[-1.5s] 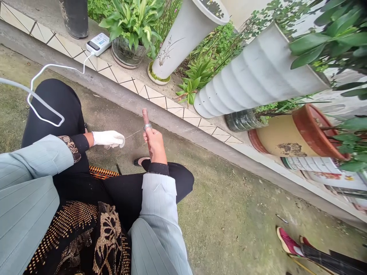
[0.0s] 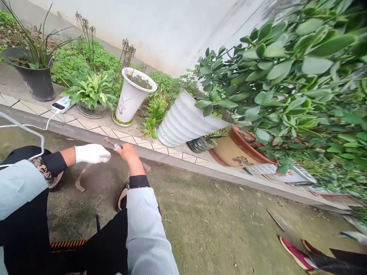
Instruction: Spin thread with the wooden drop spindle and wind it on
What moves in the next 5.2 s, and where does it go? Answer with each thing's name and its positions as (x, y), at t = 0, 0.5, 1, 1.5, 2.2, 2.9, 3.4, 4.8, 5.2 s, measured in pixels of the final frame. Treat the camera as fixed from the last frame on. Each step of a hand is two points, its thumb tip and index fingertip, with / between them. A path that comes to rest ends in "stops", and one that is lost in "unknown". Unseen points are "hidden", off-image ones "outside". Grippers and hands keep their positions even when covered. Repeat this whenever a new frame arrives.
wooden stick wound with grey thread: (124, 152) (121, 154) (136, 146) (118, 169) (128, 160) (135, 146) (121, 170) (131, 151) (130, 154)
curved wooden drop spindle: (79, 180) (101, 163) (95, 161) (106, 161) (93, 165) (102, 164) (92, 168) (108, 157) (115, 160)
left hand: (108, 158)/(103, 161) (117, 147)/(114, 151) (119, 154)/(117, 159) (117, 154)/(113, 158) (114, 156)/(110, 159) (118, 155)/(118, 159) (114, 158)/(110, 161) (118, 149)/(117, 155) (115, 156)/(109, 160)
right hand: (115, 149)/(120, 153) (116, 156)/(118, 158) (132, 144)/(132, 146) (115, 171)/(118, 171) (118, 161)/(123, 163) (133, 140)/(132, 145) (115, 172)/(121, 173) (129, 155)/(129, 157) (126, 156)/(127, 158)

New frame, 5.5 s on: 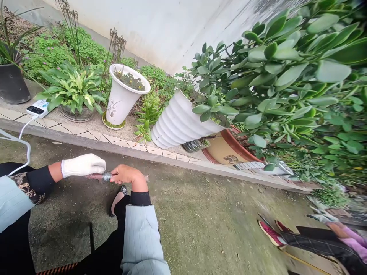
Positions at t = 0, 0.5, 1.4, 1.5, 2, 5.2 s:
wooden stick wound with grey thread: (113, 177) (106, 186) (108, 183) (105, 184) (126, 156) (125, 155)
curved wooden drop spindle: (93, 177) (86, 202) (89, 179) (89, 179) (87, 179) hidden
left hand: (103, 170)/(97, 175) (100, 174)/(94, 177) (100, 163)/(99, 166) (100, 161)/(100, 164) (102, 171)/(96, 175) (106, 170)/(104, 177)
right hand: (112, 181)/(114, 183) (107, 190)/(111, 190) (108, 188)/(109, 190) (107, 188)/(106, 189) (122, 159)/(122, 161) (122, 155)/(124, 152)

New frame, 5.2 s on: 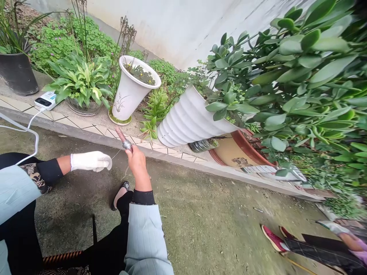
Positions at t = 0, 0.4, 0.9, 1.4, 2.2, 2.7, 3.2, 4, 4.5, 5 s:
wooden stick wound with grey thread: (130, 150) (120, 175) (138, 150) (121, 174) (134, 153) (129, 156) (127, 164) (140, 150) (118, 177) (131, 152)
left hand: (111, 165)/(109, 171) (107, 166)/(102, 170) (110, 162)/(107, 167) (106, 165)/(101, 168) (108, 167)/(103, 170) (108, 156)/(105, 160) (106, 168)/(102, 171) unknown
right hand: (128, 151)/(129, 148) (118, 180)/(120, 181) (133, 148)/(131, 148) (119, 177)/(119, 179) (130, 154)/(129, 155) (126, 158)/(125, 159) (123, 166)/(124, 167) (136, 150)/(136, 152) (117, 181)/(118, 183) (129, 153)/(129, 155)

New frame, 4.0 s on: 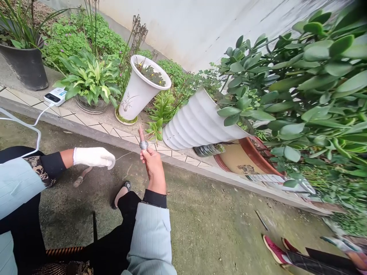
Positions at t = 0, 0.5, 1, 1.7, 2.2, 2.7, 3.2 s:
wooden stick wound with grey thread: (146, 151) (122, 176) (136, 153) (141, 153) (124, 173) (134, 158) (139, 151)
curved wooden drop spindle: (91, 171) (90, 169) (92, 168) (94, 167) (97, 170) (89, 168) (83, 166)
right hand: (142, 150)/(141, 152) (121, 180)/(122, 182) (134, 153)/(134, 155) (135, 155)/(133, 155) (122, 175)/(124, 177) (132, 161)/(131, 162) (134, 150)/(133, 152)

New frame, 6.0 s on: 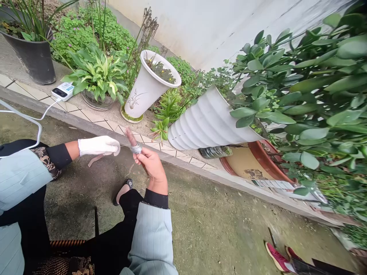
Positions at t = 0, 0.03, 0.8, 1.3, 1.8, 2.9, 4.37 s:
wooden stick wound with grey thread: (139, 154) (140, 152) (125, 171) (145, 149) (123, 174) (133, 169) (146, 146)
curved wooden drop spindle: (96, 159) (96, 159) (100, 159) (86, 166) (83, 168) (82, 166) (95, 168)
left hand: (119, 151)/(115, 155) (119, 153)/(116, 157) (117, 147)/(113, 151) (117, 164)/(114, 168) (115, 154)/(111, 158) (119, 157)/(111, 162) (119, 158)/(114, 165)
right hand: (134, 157)/(132, 156) (136, 154)/(135, 153) (123, 177)/(122, 177) (140, 147)/(139, 149) (123, 179)/(122, 180) (130, 175)/(127, 173) (143, 145)/(142, 147)

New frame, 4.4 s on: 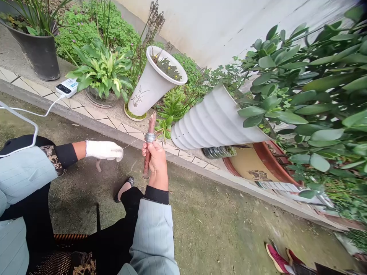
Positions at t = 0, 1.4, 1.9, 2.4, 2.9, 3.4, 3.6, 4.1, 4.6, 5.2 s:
wooden stick wound with grey thread: (150, 144) (138, 152) (144, 151) (125, 172) (142, 149) (126, 166) (138, 154) (131, 170) (146, 153) (135, 174)
curved wooden drop spindle: (99, 164) (92, 165) (102, 162) (103, 165) (102, 163) (100, 156) (102, 157) (107, 161) (107, 164) (108, 168)
left hand: (122, 156)/(117, 162) (117, 161)/(111, 165) (121, 158)/(114, 162) (120, 157)/(113, 160) (120, 160)/(112, 163) (121, 154)/(113, 155) (125, 150)/(120, 154) (122, 161)/(116, 162) (128, 159)/(122, 164) (125, 163)/(117, 164)
right hand: (146, 143)/(145, 145) (134, 152)/(133, 154) (138, 152)/(137, 154) (127, 178)/(127, 178) (139, 148)/(139, 150) (125, 169)/(127, 171) (133, 157)/(132, 159) (130, 171)/(131, 173) (144, 153)/(141, 154) (133, 176)/(132, 177)

